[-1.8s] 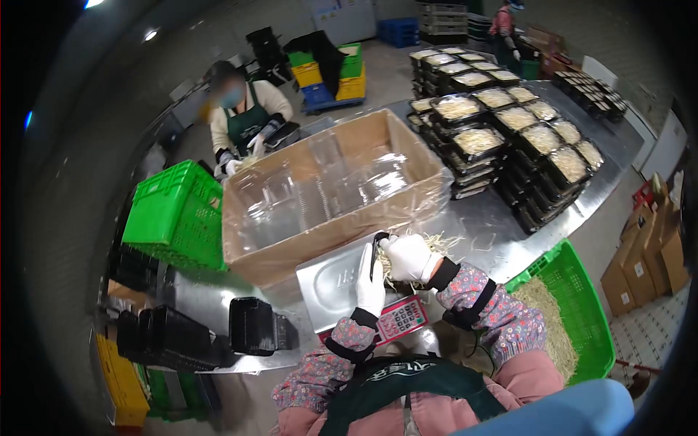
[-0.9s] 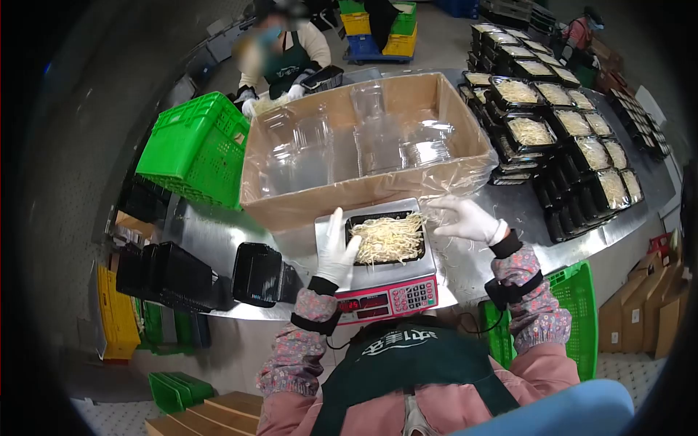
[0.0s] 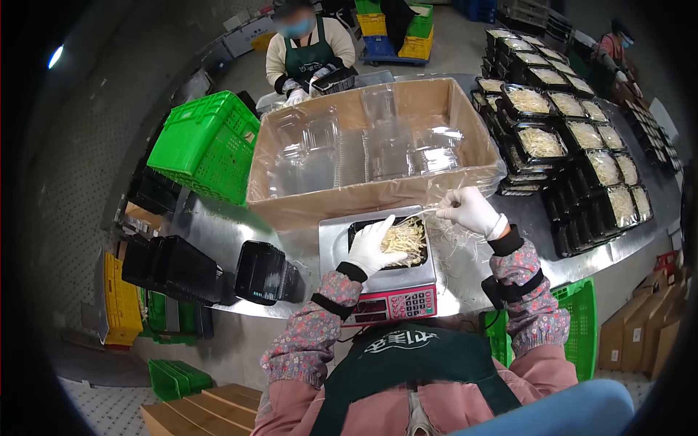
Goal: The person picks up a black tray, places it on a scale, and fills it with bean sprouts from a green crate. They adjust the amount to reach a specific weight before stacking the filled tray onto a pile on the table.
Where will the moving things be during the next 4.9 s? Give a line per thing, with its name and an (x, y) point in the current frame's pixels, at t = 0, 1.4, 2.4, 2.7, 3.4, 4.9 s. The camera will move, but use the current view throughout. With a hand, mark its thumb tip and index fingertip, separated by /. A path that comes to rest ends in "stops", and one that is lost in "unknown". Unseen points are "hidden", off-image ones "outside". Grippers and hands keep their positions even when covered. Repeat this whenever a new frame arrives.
left hand: (402, 256)/(390, 217) (390, 245)/(386, 217) (409, 240)/(407, 211) (498, 308)/(507, 292) (523, 334)/(532, 330) (523, 334)/(530, 330)
right hand: (438, 216)/(442, 213) (425, 211)/(440, 194) (520, 302)/(542, 274) (569, 355)/(579, 355) (499, 368)/(515, 347) (509, 343)/(511, 336)

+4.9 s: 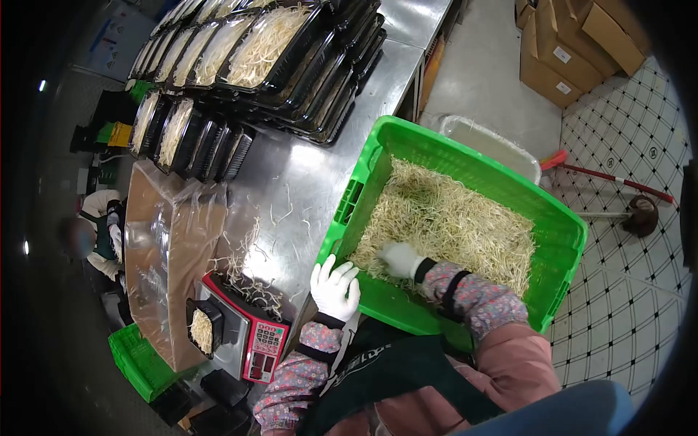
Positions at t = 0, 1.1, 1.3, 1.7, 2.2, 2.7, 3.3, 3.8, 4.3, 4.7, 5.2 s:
black plastic tray: hidden hidden hidden hidden (199, 416) (214, 404) (260, 313) (442, 276) (369, 246) (370, 253) (443, 263)
left hand: (354, 280)/(356, 271) (354, 280)/(356, 271) (353, 281)/(355, 271) (354, 283)/(353, 273) (233, 359)/(215, 357) (227, 403)/(224, 404) (268, 332)/(272, 324) (399, 287)/(420, 287) (339, 285)/(352, 278) (341, 292)/(354, 285) (406, 284)/(424, 282)
right hand: (389, 263)/(384, 256) (428, 260)/(435, 220) (402, 287)/(388, 256) (402, 285)/(388, 249) (414, 270)/(408, 263) (408, 256)/(406, 245) (453, 231)/(458, 218) (479, 262)/(477, 239) (429, 294)/(420, 256) (460, 246)/(458, 240) (469, 263)/(474, 238)

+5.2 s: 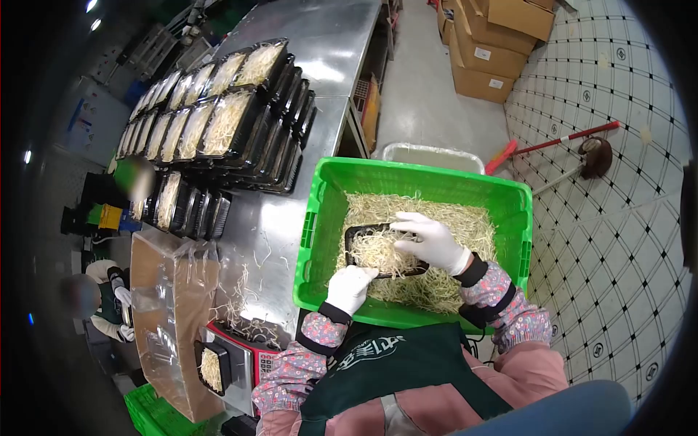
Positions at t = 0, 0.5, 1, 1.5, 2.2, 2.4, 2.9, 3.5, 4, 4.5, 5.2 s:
black plastic tray: (385, 251) (325, 264) (222, 269) (228, 275) stops
left hand: (365, 279)/(377, 273) (315, 296)/(322, 285) (236, 291)/(232, 284) (265, 270)/(259, 253) (428, 279)/(429, 237) (425, 295)/(424, 257) (423, 297)/(423, 265) (316, 216)/(297, 197) (405, 253)/(406, 235) (425, 245)/(423, 234) (339, 279)/(337, 283)
right hand: (401, 241)/(398, 221) (323, 281)/(307, 265) (315, 258)/(309, 249) (483, 257)/(488, 244) (457, 250)/(471, 233) (445, 262)/(458, 247) (445, 262)/(455, 248) (517, 244)/(534, 232) (453, 213)/(464, 206) (451, 214)/(462, 208) (373, 213)/(386, 200)

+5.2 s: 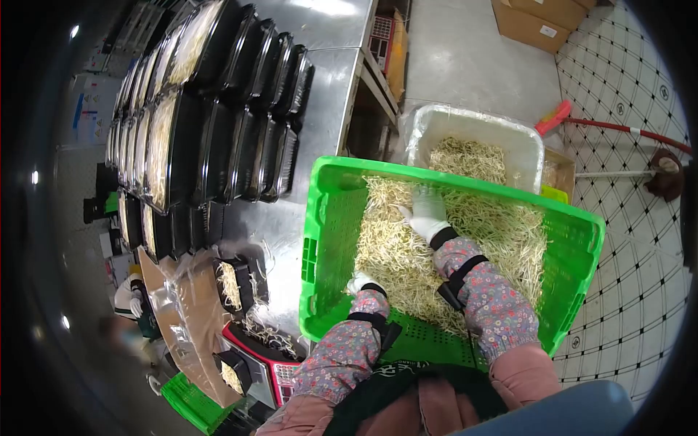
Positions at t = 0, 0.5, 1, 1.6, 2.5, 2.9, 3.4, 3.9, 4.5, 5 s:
left hand: (359, 275)/(357, 278) (363, 267)/(359, 271) (368, 241)/(383, 244) (355, 246)/(378, 228) (414, 308)/(411, 264) (396, 313)/(402, 276) (416, 294)/(416, 264) (435, 305)/(456, 278) (390, 293)/(391, 269) (331, 371)/(330, 355)
right hand: (400, 209)/(417, 188) (394, 208)/(415, 185) (390, 236)/(401, 215) (381, 273)/(379, 234) (428, 290)/(422, 260) (460, 317)/(455, 286) (458, 289)/(447, 261) (470, 285)/(482, 244) (443, 303)/(451, 266) (455, 287)/(458, 258)

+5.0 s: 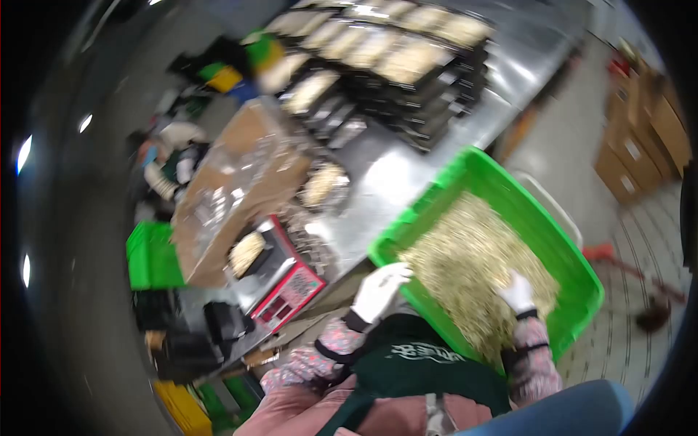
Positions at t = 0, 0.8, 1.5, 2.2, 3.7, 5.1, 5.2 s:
handful of bean sprouts: (502, 277) (292, 213) (243, 221) (277, 195) (292, 191) stops
left hand: (399, 277)/(405, 265) (216, 277)/(210, 267) (240, 257)/(234, 247) (227, 254)/(222, 245) (251, 247)/(239, 233) (211, 277)/(205, 270) (209, 282)/(204, 275)
right hand: (495, 284)/(506, 267) (293, 231)/(286, 206) (246, 228)/(239, 213) (274, 196)/(269, 187) (246, 225)/(249, 222) (258, 146)/(259, 144) (254, 144)/(255, 142)

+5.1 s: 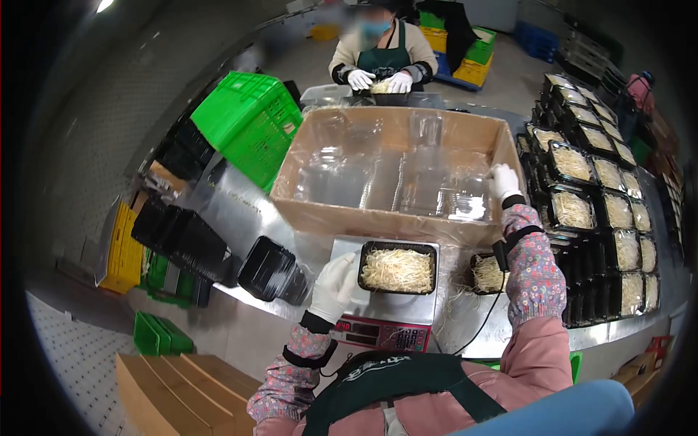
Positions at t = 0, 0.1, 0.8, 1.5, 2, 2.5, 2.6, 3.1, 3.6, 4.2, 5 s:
black plastic tray: (398, 269) (398, 269) (398, 269) (398, 269) (398, 269) (398, 269) (399, 269) (399, 268) (399, 270) (549, 223) (580, 197)
clear plastic lid: (471, 196) (470, 195) (401, 269) (461, 253) (451, 264) (399, 272) (399, 270) (399, 267) (399, 268) (547, 221) (581, 196)
left hand: (352, 274)/(351, 257) (342, 275)/(341, 260) (368, 278)/(367, 261) (381, 266)/(386, 255) (401, 272)/(404, 250) (363, 275)/(364, 260) (363, 266)/(364, 255) (369, 251)/(370, 246) (367, 287)/(364, 283) (447, 270)/(449, 242) (463, 282)/(459, 269)
right hand: (490, 180)/(491, 178) (493, 178)/(495, 176) (438, 285)/(449, 251) (495, 248)/(486, 248) (486, 250)/(477, 249) (437, 270)/(438, 259) (433, 263)/(437, 252) (427, 248)/(429, 252) (428, 293)/(438, 293) (577, 227)/(580, 230) (540, 269)/(541, 267)

